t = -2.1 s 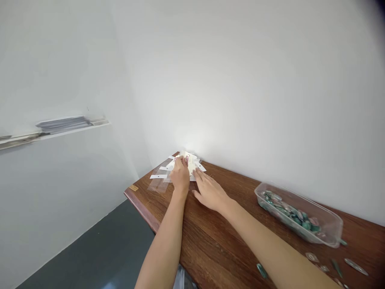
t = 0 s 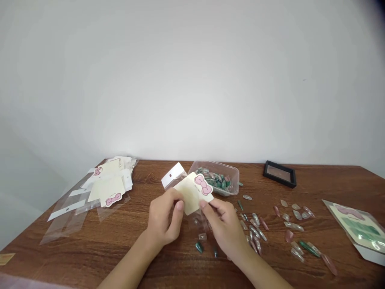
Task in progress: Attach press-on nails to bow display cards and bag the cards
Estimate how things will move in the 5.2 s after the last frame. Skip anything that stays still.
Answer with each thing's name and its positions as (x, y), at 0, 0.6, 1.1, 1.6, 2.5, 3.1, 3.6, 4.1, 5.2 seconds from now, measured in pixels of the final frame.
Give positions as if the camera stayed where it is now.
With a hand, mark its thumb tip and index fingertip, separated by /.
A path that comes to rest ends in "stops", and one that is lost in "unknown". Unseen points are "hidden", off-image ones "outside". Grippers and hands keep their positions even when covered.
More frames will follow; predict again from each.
cream display card with pink bow: (192, 193) (201, 186) (199, 190) (200, 192) (195, 197) (197, 193) (198, 191) (215, 187) (213, 197)
clear bag with white header: (183, 190) (195, 191) (190, 192) (191, 192) (141, 174) (156, 199) (160, 202) stops
left hand: (179, 201)/(183, 206) (202, 216)/(204, 191) (195, 206)/(204, 198) (193, 205)/(204, 196) (144, 169)/(144, 165) (175, 195)/(174, 189) (184, 173)/(201, 188) (202, 172)/(226, 172) (202, 177)/(208, 166)
right hand: (199, 202)/(201, 220) (210, 189)/(210, 200) (200, 198)/(191, 197) (197, 199)/(191, 203) (198, 203)/(192, 202) (206, 199)/(198, 193) (210, 198)/(203, 201) (233, 189)/(227, 202) (230, 208)/(228, 199)

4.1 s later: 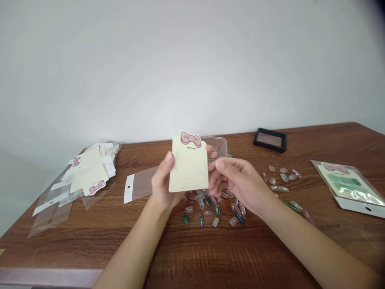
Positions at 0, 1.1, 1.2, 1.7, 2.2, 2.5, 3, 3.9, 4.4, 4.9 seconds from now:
cream display card with pink bow: (189, 163) (194, 173) (203, 179) (205, 183) (207, 183) (206, 184) (206, 183) (179, 163) (186, 168) (201, 180)
green press-on nail: hidden (206, 181) (208, 180) (203, 180) (202, 179) (202, 181) (200, 177) (171, 161) (177, 163) (196, 175)
green press-on nail: hidden hidden hidden hidden hidden hidden hidden (209, 201) (213, 173) (199, 190)
left hand: (170, 147)/(203, 144) (180, 153)/(190, 141) (187, 159)/(198, 146) (193, 162)/(205, 149) (196, 162)/(209, 151) (203, 165)/(208, 152) (213, 174)/(209, 151) (176, 149)/(177, 136) (173, 148)/(182, 140) (187, 157)/(203, 153)
right hand: (213, 162)/(209, 176) (211, 183)/(207, 174) (212, 183)/(209, 174) (208, 183)/(205, 176) (207, 183)/(204, 175) (207, 182)/(202, 178) (208, 180)/(203, 170) (210, 205)/(213, 204) (217, 177)/(216, 173) (204, 195)/(203, 190)

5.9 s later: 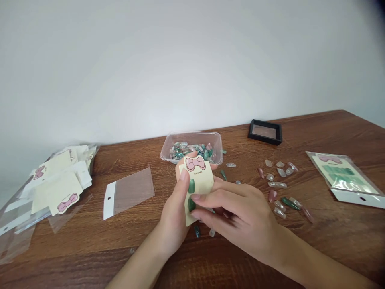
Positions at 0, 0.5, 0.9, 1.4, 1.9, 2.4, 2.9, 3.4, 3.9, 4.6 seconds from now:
cream display card with pink bow: (197, 189) (196, 189) (183, 185) (171, 175) (154, 170) (154, 166) (155, 166) (151, 163) (150, 164) (146, 163)
green press-on nail: (191, 186) (187, 190) (173, 182) (157, 172) (140, 165) (141, 161) (142, 161) (137, 158) (137, 160) (133, 159)
green press-on nail: (191, 205) (189, 206) (176, 196) (162, 190) (146, 183) (145, 174) (146, 175) (143, 173) (142, 173) (138, 172)
left hand: (186, 164)/(198, 153) (197, 216)/(208, 172) (189, 190)/(178, 153) (184, 179)/(162, 135) (155, 165)/(153, 142) (151, 157)/(152, 137) (153, 156)/(152, 136) (149, 156)/(145, 134) (149, 155)/(147, 135) (144, 154)/(143, 133)
right hand: (194, 210)/(196, 207) (192, 215)/(192, 206) (193, 222)/(188, 199) (220, 176)/(216, 182) (223, 163)/(218, 165) (233, 146)/(231, 153) (231, 154)/(225, 149) (215, 151)/(206, 150) (202, 155)/(201, 148) (205, 160)/(197, 161)

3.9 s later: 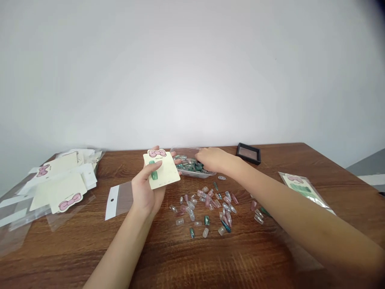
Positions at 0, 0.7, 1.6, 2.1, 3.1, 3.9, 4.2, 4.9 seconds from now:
cream display card with pink bow: (161, 169) (158, 168) (161, 168) (162, 169) (165, 170) (168, 172) stops
green press-on nail: (152, 164) (148, 163) (151, 164) (153, 164) (156, 165) (160, 168) stops
green press-on nail: (154, 175) (151, 174) (154, 176) (154, 176) (157, 177) (161, 181) stops
teal press-on nail: hidden (203, 167) (199, 213) (201, 214) hidden hidden hidden hidden
left hand: (163, 161)/(160, 145) (160, 159)/(156, 144) (163, 161)/(159, 142) (163, 163)/(159, 143) (167, 165)/(160, 142) (171, 167)/(167, 147) stops
right hand: (198, 167)/(197, 162) (202, 170)/(196, 171) (207, 212)/(205, 211) (206, 210)/(200, 210) (207, 202)/(203, 208) (211, 203)/(210, 209) (207, 209)/(204, 209) (209, 205)/(211, 214)

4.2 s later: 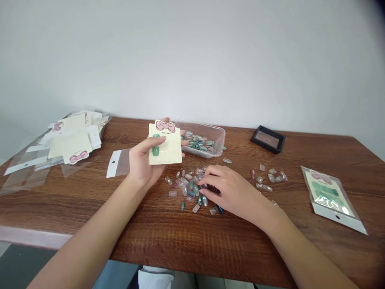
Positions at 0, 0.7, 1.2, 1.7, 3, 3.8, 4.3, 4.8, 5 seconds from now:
cream display card with pink bow: (165, 143) (166, 144) (166, 144) (166, 144) (166, 145) (176, 153) (194, 169) (196, 173) (196, 173)
green press-on nail: (156, 137) (157, 137) (157, 137) (158, 137) (157, 138) (167, 148) (186, 165) (189, 169) (190, 169)
green press-on nail: (156, 151) (157, 151) (157, 152) (157, 152) (157, 153) (166, 161) (185, 180) (188, 184) (189, 184)
left hand: (168, 138)/(169, 115) (168, 139)/(170, 116) (168, 139)/(169, 116) (168, 139)/(170, 116) (168, 139)/(170, 116) (169, 134)/(180, 123) (179, 142)/(196, 137) (184, 147)/(198, 140) (184, 148)/(199, 141)
right hand: (203, 188)/(200, 187) (205, 184)/(207, 193) (206, 182)/(202, 184) (206, 181)/(206, 187) (207, 187)/(204, 187) (206, 182)/(206, 183) (206, 185)/(204, 182) (203, 188)/(199, 182) (202, 188)/(198, 182)

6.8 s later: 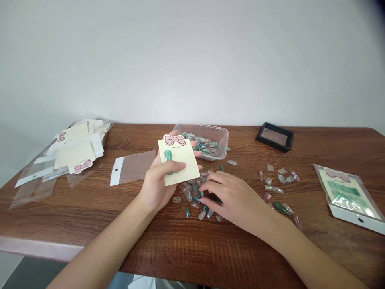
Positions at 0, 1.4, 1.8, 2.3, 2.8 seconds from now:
left hand: (188, 164)/(173, 127) (183, 159)/(172, 126) stops
right hand: (204, 197)/(205, 196) (206, 194)/(205, 193) (206, 194)/(208, 196) (206, 190)/(208, 197) (213, 185)/(213, 193)

